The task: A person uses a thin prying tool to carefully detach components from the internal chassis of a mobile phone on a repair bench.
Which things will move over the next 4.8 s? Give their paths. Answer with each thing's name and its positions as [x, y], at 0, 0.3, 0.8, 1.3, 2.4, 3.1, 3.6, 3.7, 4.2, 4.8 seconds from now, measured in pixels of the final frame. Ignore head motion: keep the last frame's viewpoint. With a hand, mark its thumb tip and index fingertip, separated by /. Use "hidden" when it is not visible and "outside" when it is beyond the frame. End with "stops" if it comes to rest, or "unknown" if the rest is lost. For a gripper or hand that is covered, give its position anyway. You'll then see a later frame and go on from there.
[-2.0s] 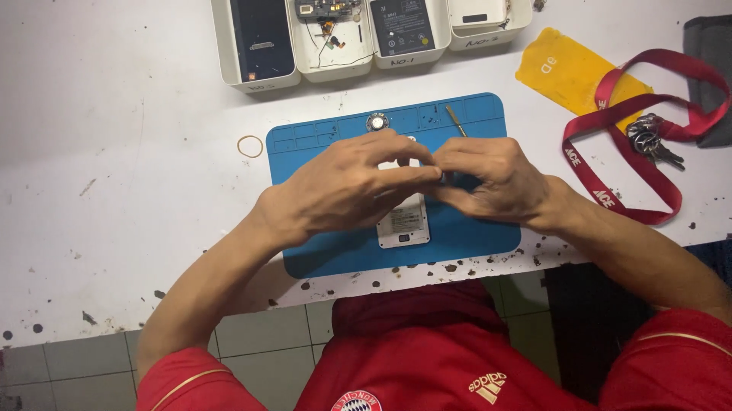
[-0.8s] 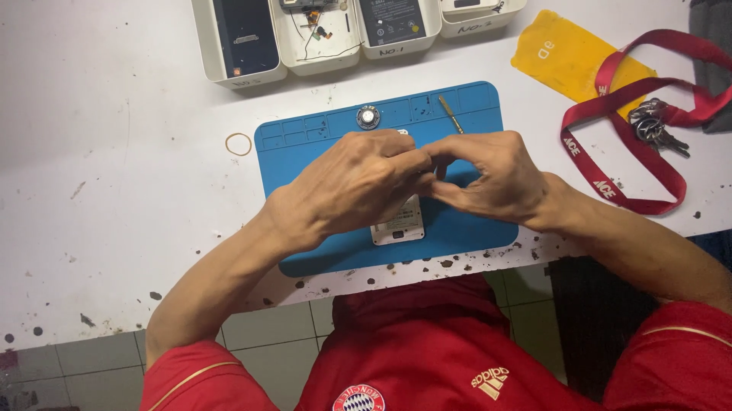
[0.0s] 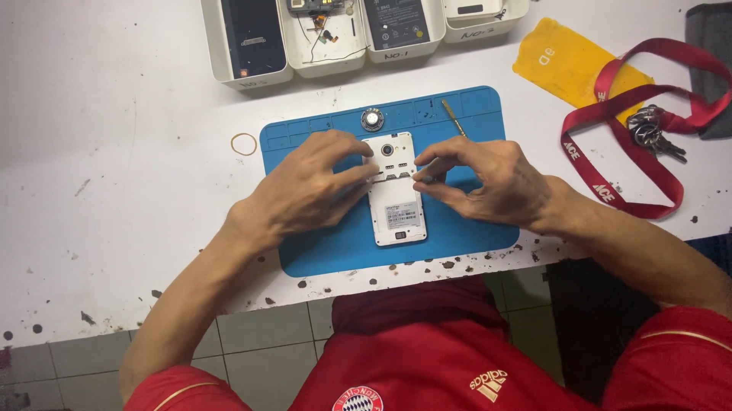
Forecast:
small precision screwdriver with dark handle: [430, 170] [423, 173] [410, 174] [411, 175] [424, 182] [420, 177] [429, 175] [429, 175] [427, 183] [422, 177]
left hand: [366, 182]/[372, 175] [373, 189]/[379, 182] [373, 191]/[380, 181] [371, 189]/[379, 182] [372, 190]/[382, 181] [358, 172]/[369, 163] [321, 141]/[336, 123] [311, 134]/[326, 115] [197, 86]/[193, 55] [227, 95]/[232, 70]
right hand: [423, 184]/[416, 160] [422, 186]/[411, 166] [424, 178]/[407, 173] [427, 179]/[404, 179] [422, 183]/[411, 180] [423, 180]/[414, 180] [423, 184]/[420, 165] [425, 184]/[421, 163] [421, 187]/[422, 176] [421, 179]/[411, 177]

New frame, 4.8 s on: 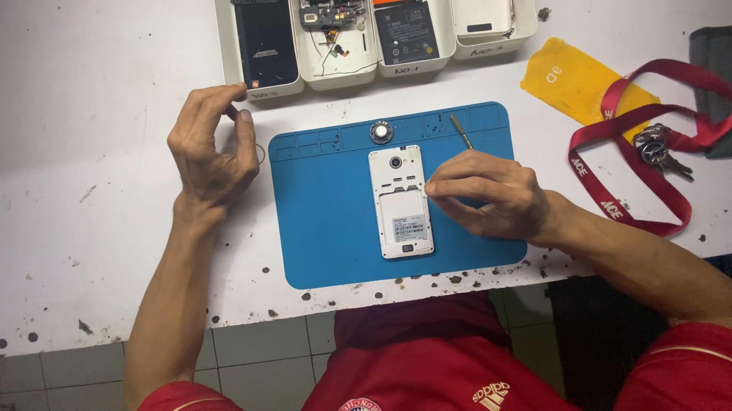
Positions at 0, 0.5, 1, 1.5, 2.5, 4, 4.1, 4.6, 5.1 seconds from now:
left hand: [240, 108]/[246, 84] [257, 115]/[263, 94] [269, 121]/[277, 104] [269, 122]/[279, 105] [270, 124]/[282, 109] [279, 129]/[290, 116] stops
right hand: [430, 194]/[422, 192] [435, 194]/[427, 192] [433, 198]/[427, 198] [434, 198]/[428, 196] [436, 199]/[428, 198] [436, 203]/[430, 203] stops

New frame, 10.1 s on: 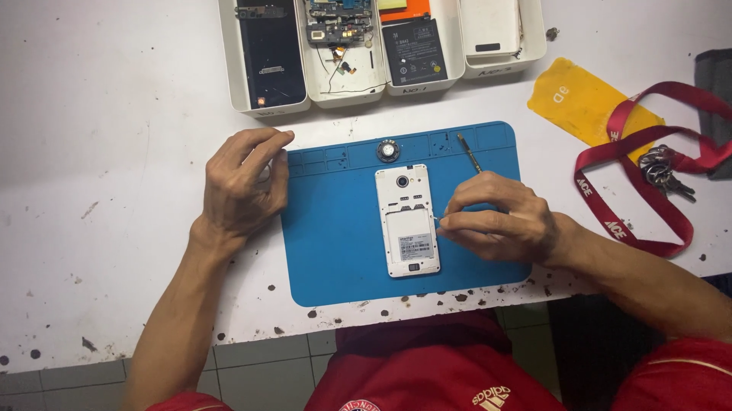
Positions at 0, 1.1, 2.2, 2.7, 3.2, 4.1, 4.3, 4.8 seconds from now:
small precision screwdriver with dark handle: [445, 220] [444, 218] hidden hidden hidden hidden hidden [382, 146]
left hand: [281, 148]/[294, 135] [282, 149]/[295, 136] [303, 162]/[319, 150] [364, 220]/[388, 212] [362, 219]/[390, 216] stops
right hand: [442, 223]/[439, 227] [443, 221]/[436, 223] [454, 198]/[442, 203] [443, 214]/[439, 217] [433, 210]/[449, 209] [442, 200]/[446, 199] [431, 183]/[438, 188] [368, 151]/[369, 143]

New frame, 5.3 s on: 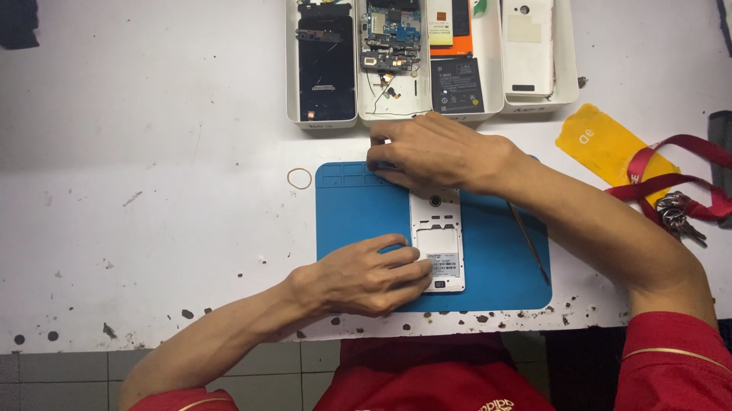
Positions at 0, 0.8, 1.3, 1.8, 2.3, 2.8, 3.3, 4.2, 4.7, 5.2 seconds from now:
small precision screwdriver with dark handle: [385, 144] [386, 152] [481, 164] [510, 173] [514, 173] [510, 208] [505, 196] [461, 171] [459, 170] [460, 165]
right hand: [384, 169]/[379, 166] [385, 173]/[378, 173] [480, 173]/[460, 154] [510, 174]/[494, 158] [513, 173]/[498, 159] [513, 189]/[495, 183] [514, 184]/[504, 176] [467, 172]/[459, 168] [468, 170]/[460, 168] [472, 163]/[464, 163]

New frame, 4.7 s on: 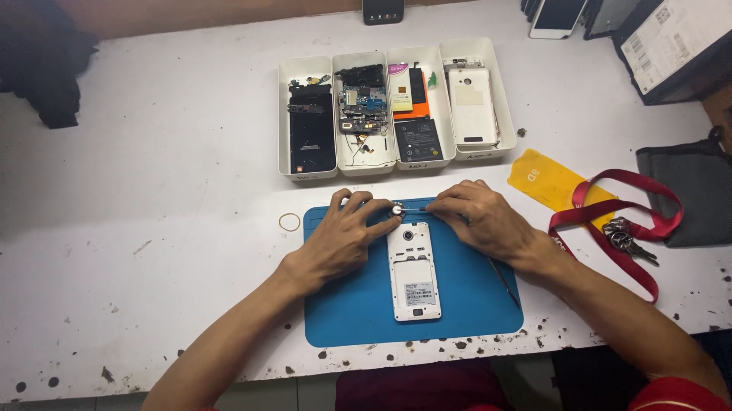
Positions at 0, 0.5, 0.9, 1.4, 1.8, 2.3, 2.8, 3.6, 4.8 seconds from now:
small precision screwdriver with dark handle: [427, 210] [427, 206] [425, 210] [425, 211] [427, 209] [428, 209] [425, 211] [423, 212] [488, 189]
left hand: [364, 224]/[399, 222] [364, 222]/[399, 223] [364, 223]/[399, 223] [361, 223]/[400, 222] [363, 223]/[399, 223] [364, 223]/[399, 223] [363, 223]/[399, 223] [363, 223]/[399, 224] [385, 261]/[430, 260]
right hand: [434, 210]/[427, 209] [437, 204]/[430, 204] [432, 209]/[425, 208] [431, 208]/[424, 207] [433, 206]/[429, 206] [435, 207]/[430, 206] [433, 212]/[427, 212] [429, 211]/[422, 210] [473, 184]/[475, 196]

